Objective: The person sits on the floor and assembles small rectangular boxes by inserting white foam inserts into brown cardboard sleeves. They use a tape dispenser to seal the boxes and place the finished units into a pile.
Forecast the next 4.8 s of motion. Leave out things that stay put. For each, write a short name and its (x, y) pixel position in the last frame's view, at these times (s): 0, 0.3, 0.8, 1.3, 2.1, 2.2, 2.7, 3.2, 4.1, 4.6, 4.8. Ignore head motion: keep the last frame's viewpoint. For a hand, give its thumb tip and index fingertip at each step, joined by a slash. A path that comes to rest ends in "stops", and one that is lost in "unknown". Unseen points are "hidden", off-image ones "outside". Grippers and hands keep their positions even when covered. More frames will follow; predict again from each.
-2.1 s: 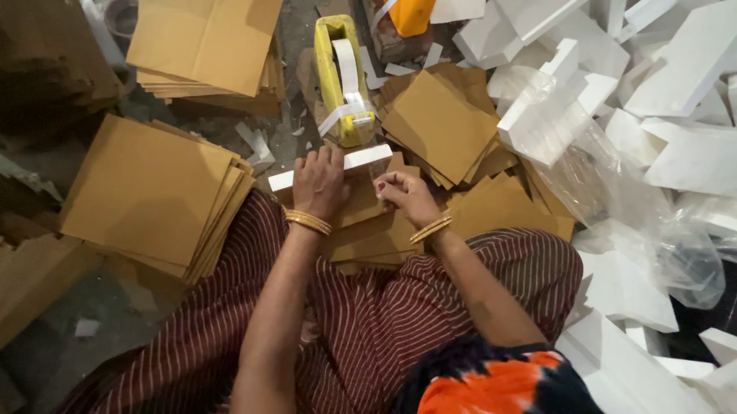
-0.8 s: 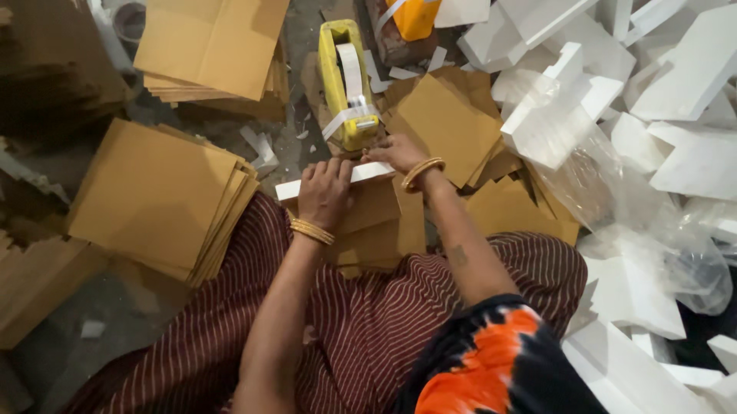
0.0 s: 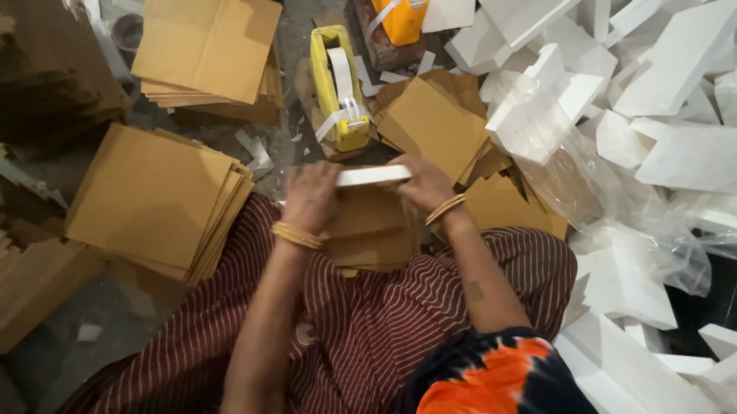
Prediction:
cardboard-covered white foam corner piece: (357, 195) (366, 195) (382, 184) (401, 183) (403, 185) (403, 189) (397, 191) (398, 191) (324, 189) (332, 187) (333, 185)
left hand: (324, 190)/(336, 166) (311, 197)/(319, 172) (334, 187)/(338, 166) (353, 188)/(359, 164) (359, 194)/(354, 153) (351, 190)/(348, 156) (353, 189)/(347, 172) (350, 196)/(345, 174) (349, 174)/(355, 148) (351, 169)/(348, 146) (349, 168)/(347, 143)
right hand: (388, 188)/(390, 168) (418, 148)/(409, 131) (370, 164)/(370, 166) (366, 194)/(364, 195) (363, 146)/(371, 154) (363, 148)/(371, 154) (363, 168)/(369, 163) (374, 198)/(373, 170) (383, 224)/(390, 218) (364, 111)/(367, 122) (379, 137)/(380, 143)

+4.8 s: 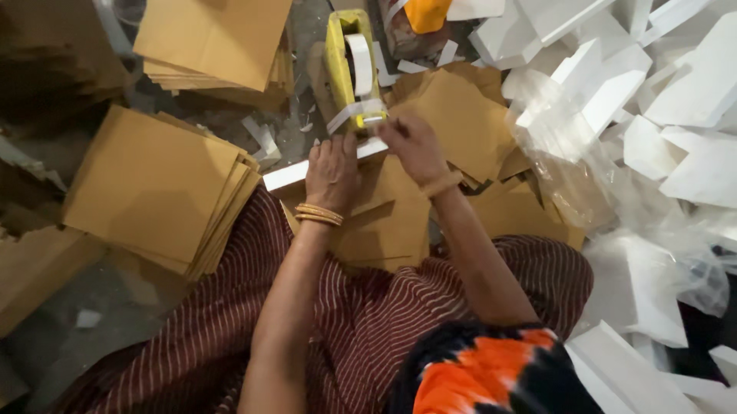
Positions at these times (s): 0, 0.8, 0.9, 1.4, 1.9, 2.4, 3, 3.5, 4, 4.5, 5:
cardboard-covered white foam corner piece: (334, 178) (334, 184) (334, 184) (334, 184) (348, 205) (368, 194) (373, 185) (401, 175) (399, 174) (400, 176) (405, 191)
left hand: (351, 162)/(350, 135) (363, 177)/(356, 153) (357, 173)/(355, 154) (353, 171)/(355, 158) (376, 202)/(385, 176) (326, 181)/(345, 161) (325, 187)/(329, 157) (349, 176)/(352, 146) (371, 169)/(357, 155) (361, 182)/(352, 143) (356, 187)/(356, 168)
right hand: (383, 130)/(384, 137) (385, 176)/(393, 169) (395, 166)/(396, 156) (373, 141)/(372, 147) (395, 174)/(403, 156) (414, 197)/(401, 169) (367, 103)/(370, 102) (366, 186)/(363, 180) (368, 187)/(363, 187) (368, 139)/(380, 140) (372, 163)/(373, 161)

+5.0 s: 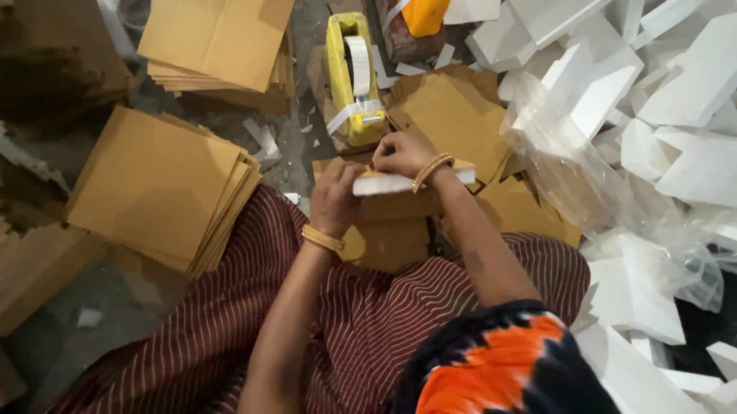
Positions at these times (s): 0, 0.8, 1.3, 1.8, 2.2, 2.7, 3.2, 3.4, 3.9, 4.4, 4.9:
cardboard-covered white foam corner piece: (409, 191) (397, 192) (175, 195) hidden hidden hidden hidden hidden hidden hidden hidden
white L-shaped foam insert: (573, 94) (573, 94) (573, 94) (573, 94) (592, 103) (656, 70) (372, 236) (373, 237) (370, 200) (372, 193) (373, 187)
creased brown cardboard sheet: hidden (377, 239) (377, 239) (382, 210) (381, 211) (376, 210) (359, 181) (377, 184) hidden hidden hidden
left hand: (359, 187)/(360, 169) (353, 199)/(354, 173) (359, 218)/(345, 171) (352, 220)/(334, 162) (350, 217)/(332, 163) (347, 210)/(330, 175) (335, 191)/(325, 165) (367, 198)/(347, 192) (344, 189)/(351, 169) (349, 186)/(342, 157) (353, 180)/(346, 156)
right hand: (375, 163)/(377, 162) (431, 197)/(424, 164) (366, 202)/(370, 184) (489, 104)/(511, 84) (567, 135)/(612, 137) (631, 105)/(659, 113) (404, 214)/(394, 198) (405, 209)/(396, 196) (395, 188)/(405, 150) (463, 131)/(478, 104) (469, 132)/(497, 90)

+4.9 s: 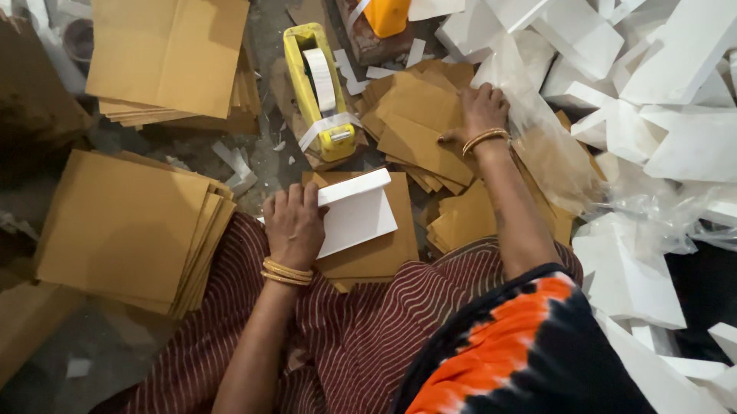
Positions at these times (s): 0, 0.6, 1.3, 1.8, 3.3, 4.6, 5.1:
white L-shaped foam insert: (346, 213) (320, 240) (309, 228) (320, 220) (307, 220) (296, 221) (301, 213)
brown cardboard sheet: (428, 129) (402, 177) (324, 255) (341, 244) (321, 244) (323, 241) (327, 237)
left hand: (324, 208)/(313, 185) (314, 216)/(306, 190) (328, 213)/(304, 191) (305, 219)/(306, 192) (281, 235)/(271, 214) (310, 208)/(306, 195) (315, 208)/(304, 189)
right hand: (442, 140)/(465, 95) (458, 168)/(442, 153) (340, 214)/(340, 207) (377, 212)/(394, 153) (345, 209)/(363, 186) (328, 143)/(334, 152) (355, 199)/(352, 200)

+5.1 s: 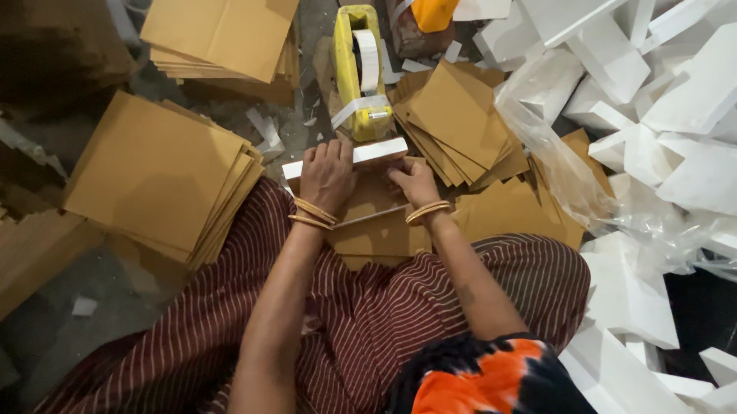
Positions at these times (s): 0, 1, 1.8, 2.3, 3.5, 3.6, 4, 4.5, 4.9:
white L-shaped foam insert: (355, 155) (357, 164) (366, 163) (377, 153) (420, 145) (420, 142) (422, 142) (409, 168) (406, 163)
brown cardboard sheet: (366, 190) (371, 194) (375, 196) (385, 186) (424, 178) (421, 178) (416, 181) (404, 198) (398, 198)
left hand: (353, 166)/(347, 145) (349, 170)/(352, 157) (331, 172)/(345, 150) (336, 180)/(327, 156) (375, 165)/(364, 148) (367, 168)/(366, 138) (371, 172)/(362, 146) (367, 184)/(360, 168) (359, 189)/(348, 173)
right hand: (389, 168)/(384, 168) (382, 146)/(377, 140) (401, 175)/(403, 154) (414, 113)/(404, 100) (383, 173)/(384, 176) (395, 167)/(400, 165) (372, 132)/(382, 139) (371, 163)/(375, 160) (369, 151)/(379, 145)

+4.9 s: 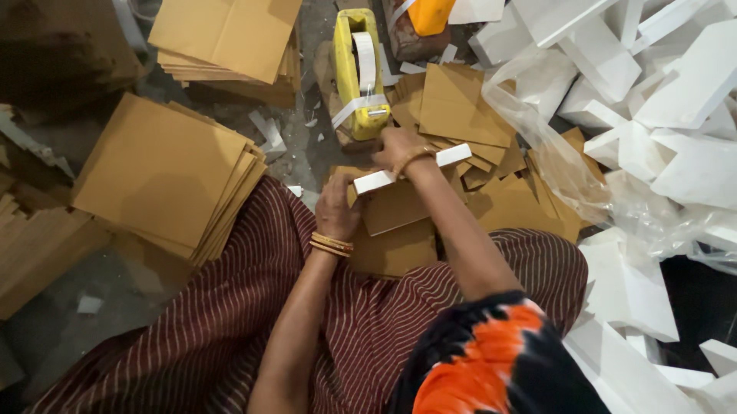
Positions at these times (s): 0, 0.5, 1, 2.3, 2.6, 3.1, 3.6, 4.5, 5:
white L-shaped foam insert: (409, 169) (410, 136) (342, 169) (345, 163) (347, 162) (351, 179) (355, 172) (399, 151) (420, 151)
brown cardboard sheet: (401, 204) (401, 174) (366, 199) (369, 198) (371, 196) (374, 207) (375, 201) (392, 188) (423, 184)
left hand: (362, 194)/(352, 179) (386, 188)/(359, 154) (350, 174)/(367, 148) (355, 167)/(361, 147) (353, 171)/(363, 145) (362, 184)/(373, 160) (368, 179)/(376, 154) (346, 170)/(351, 147) (369, 167)/(370, 148)
right hand: (372, 157)/(382, 151) (437, 167)/(450, 151) (423, 193)/(433, 177) (400, 178)/(409, 170) (408, 138)/(401, 134) (394, 162)/(388, 149) (395, 188)/(390, 162) (384, 121)/(389, 124) (381, 177)/(379, 178)

